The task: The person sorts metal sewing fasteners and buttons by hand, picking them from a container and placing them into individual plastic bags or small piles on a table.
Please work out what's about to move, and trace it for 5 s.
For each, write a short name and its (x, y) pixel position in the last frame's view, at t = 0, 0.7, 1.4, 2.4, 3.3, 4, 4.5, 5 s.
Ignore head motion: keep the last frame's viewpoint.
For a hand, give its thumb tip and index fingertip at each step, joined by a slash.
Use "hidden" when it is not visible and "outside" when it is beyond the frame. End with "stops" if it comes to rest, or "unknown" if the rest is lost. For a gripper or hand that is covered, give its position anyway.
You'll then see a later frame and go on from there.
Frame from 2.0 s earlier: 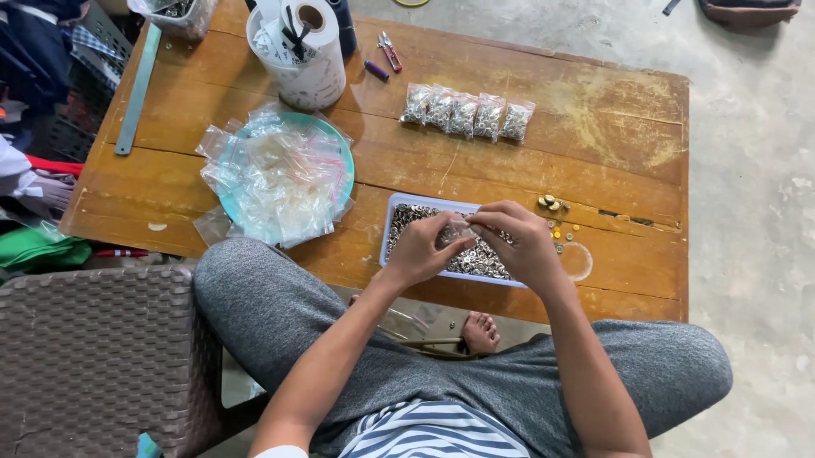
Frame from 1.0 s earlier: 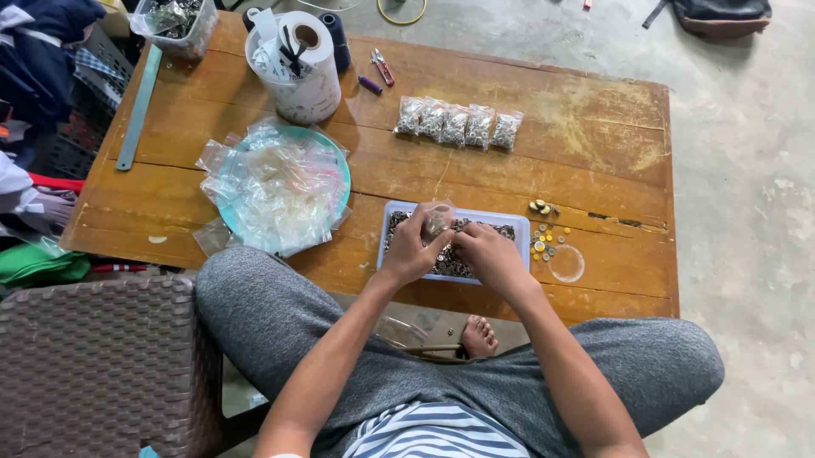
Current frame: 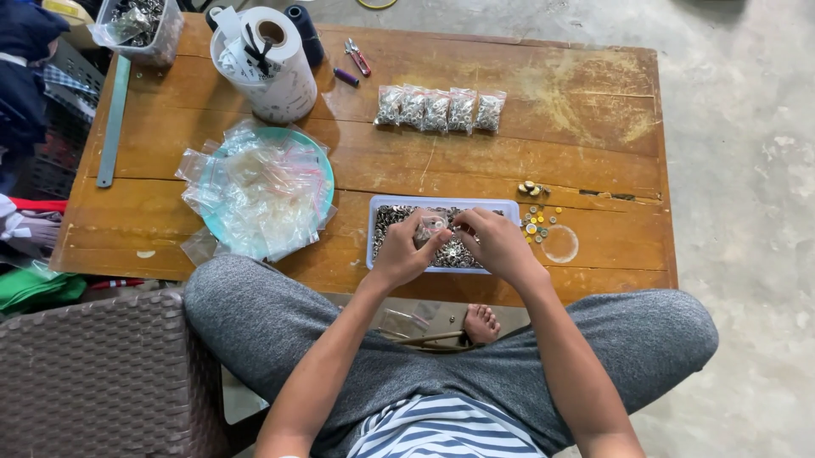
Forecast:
left hand: (453, 233)/(443, 233) (451, 249)/(448, 216) (450, 234)/(440, 213) (451, 232)/(436, 224) (456, 251)/(450, 236) (450, 235)/(429, 225) (444, 228)/(432, 236) (450, 238)/(439, 219)
right hand: (461, 235)/(457, 224) (468, 222)/(462, 212) (458, 237)/(449, 228) (456, 226)/(449, 220) (454, 225)/(448, 220) (445, 251)/(445, 239) (454, 238)/(446, 224) (454, 234)/(450, 224)

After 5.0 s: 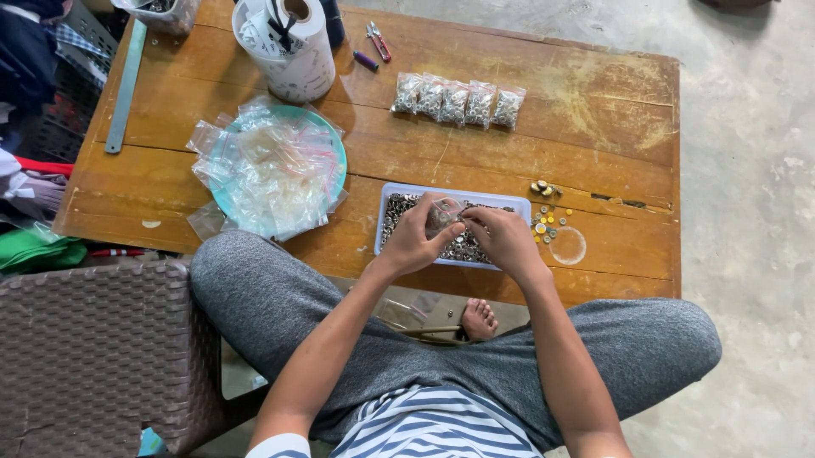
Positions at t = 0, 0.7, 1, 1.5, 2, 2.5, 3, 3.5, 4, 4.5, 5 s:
left hand: (465, 229)/(455, 209) (465, 229)/(455, 210) (463, 228)/(453, 211) (463, 228)/(450, 212) (454, 214)/(443, 216) (451, 214)/(442, 217) (456, 238)/(451, 222) (462, 227)/(445, 211) (458, 225)/(448, 214) (456, 217)/(447, 215) (462, 223)/(444, 206)
right hand: (466, 226)/(463, 215) (495, 202)/(497, 192) (547, 189)/(552, 182) (571, 183)/(565, 175) (463, 229)/(465, 211) (465, 226)/(462, 220) (456, 223)/(450, 216) (465, 236)/(463, 212) (464, 232)/(458, 224) (472, 236)/(462, 227) (477, 216)/(475, 207)

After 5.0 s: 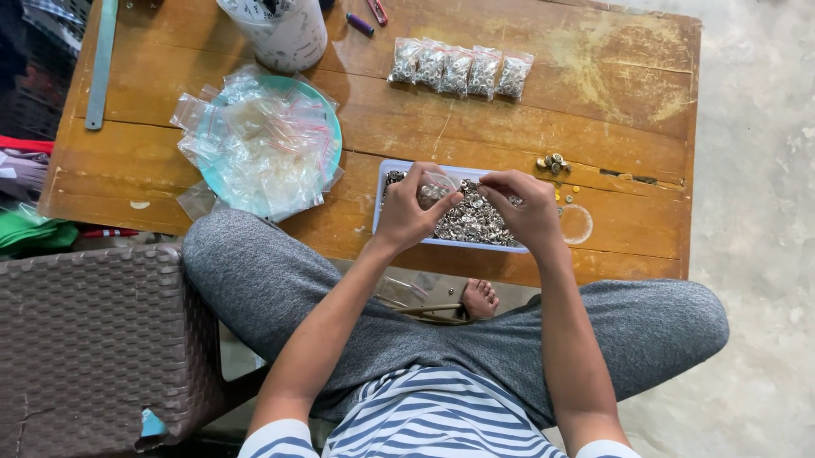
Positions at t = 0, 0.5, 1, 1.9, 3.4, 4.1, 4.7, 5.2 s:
left hand: (464, 197)/(445, 179) (467, 205)/(459, 192) (456, 190)/(446, 185) (455, 195)/(446, 188) (462, 198)/(453, 187) (467, 210)/(460, 193) (464, 203)/(465, 192) (452, 187)/(453, 185)
right hand: (479, 189)/(478, 180) (483, 178)/(476, 173) (447, 226)/(444, 209) (479, 196)/(472, 172) (466, 211)/(460, 205) (479, 183)/(479, 178) (482, 180)/(472, 172) (457, 219)/(455, 212)

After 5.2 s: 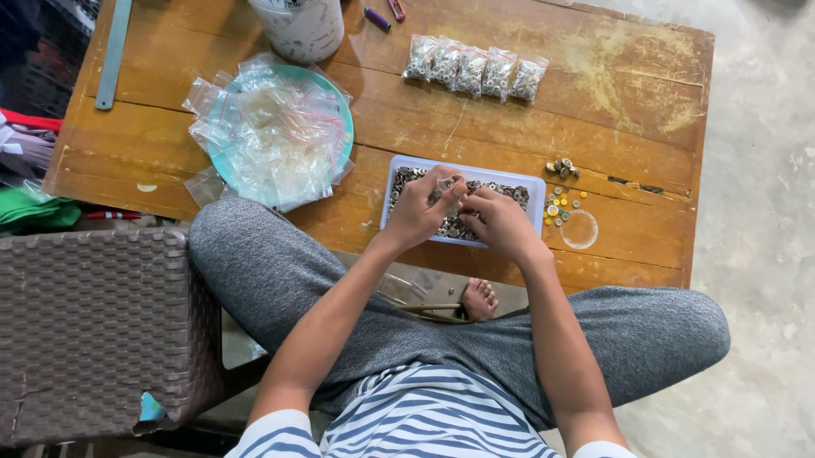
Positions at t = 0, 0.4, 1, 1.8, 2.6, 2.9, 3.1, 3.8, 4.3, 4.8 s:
small clear plastic bag of metal fasteners: (446, 190) (450, 193) (462, 200) (469, 200) (466, 200) (466, 204) stops
left hand: (466, 185)/(467, 184) (470, 196)/(467, 191) (475, 216)/(470, 193) (470, 223)/(470, 202) (475, 218)/(470, 201) (479, 222)/(473, 205) (478, 223)/(476, 205) (479, 216)/(481, 205) (479, 230)/(486, 194) (473, 225)/(476, 211)
right hand: (466, 219)/(464, 212) (489, 197)/(490, 192) (494, 188)/(485, 180) (505, 180)/(504, 171) (497, 182)/(493, 178) (489, 190)/(484, 187) (485, 192)/(479, 188) (477, 206)/(474, 193) (485, 200)/(477, 193) (480, 200)/(479, 191)

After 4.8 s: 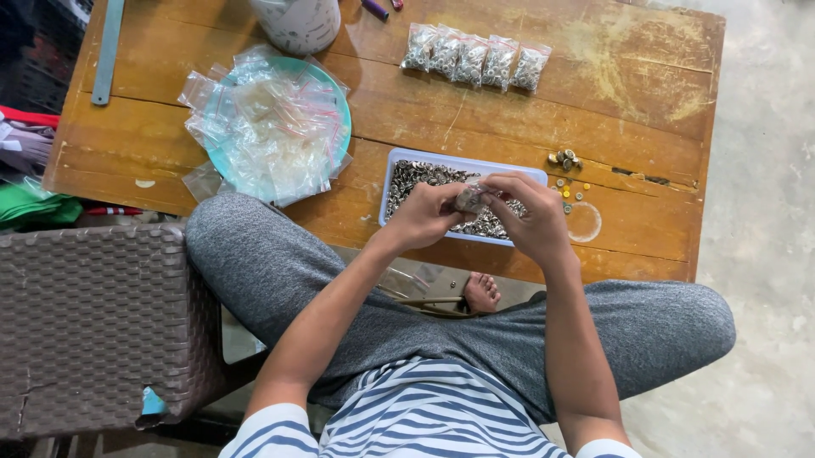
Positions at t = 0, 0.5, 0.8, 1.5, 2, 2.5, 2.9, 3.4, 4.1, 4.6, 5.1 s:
small clear plastic bag of metal fasteners: (470, 200) (468, 196) (466, 199) (462, 197) (459, 194) (442, 181) (444, 187) (459, 195) (451, 186) (449, 190) (457, 195)
left hand: (475, 219)/(479, 205) (478, 215)/(469, 213) (481, 213)/(474, 206) (479, 210)/(478, 205) (485, 215)/(473, 189) (470, 192)/(450, 178) (471, 197)/(451, 180) (484, 210)/(468, 188) (477, 198)/(466, 180) (477, 197)/(465, 192) (478, 203)/(466, 195)
right hand: (483, 194)/(481, 185) (482, 197)/(479, 187) (479, 198)/(474, 187) (482, 198)/(474, 190) (486, 189)/(481, 184) (462, 216)/(456, 203) (479, 198)/(473, 190) (488, 184)/(485, 172) (480, 210)/(476, 202) (487, 200)/(478, 190) (482, 190)/(479, 182)

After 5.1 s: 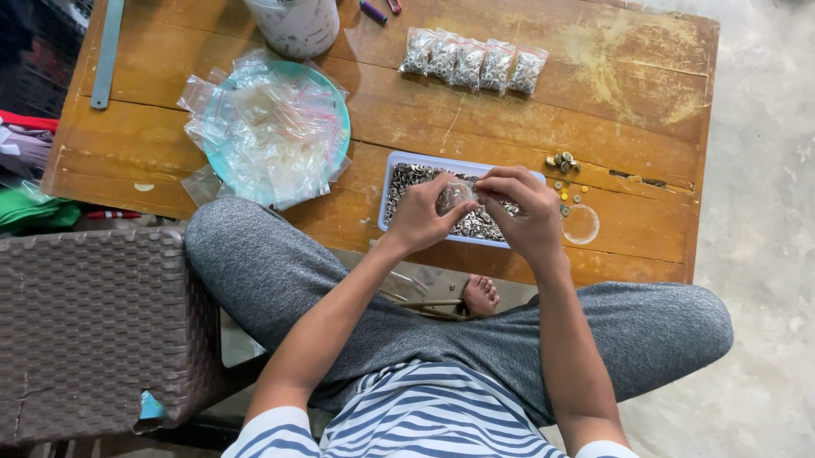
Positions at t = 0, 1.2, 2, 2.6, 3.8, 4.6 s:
left hand: (476, 205)/(465, 197) (480, 214)/(475, 193) (477, 223)/(482, 195) (475, 215)/(472, 208) (482, 227)/(478, 212) (483, 220)/(470, 215)

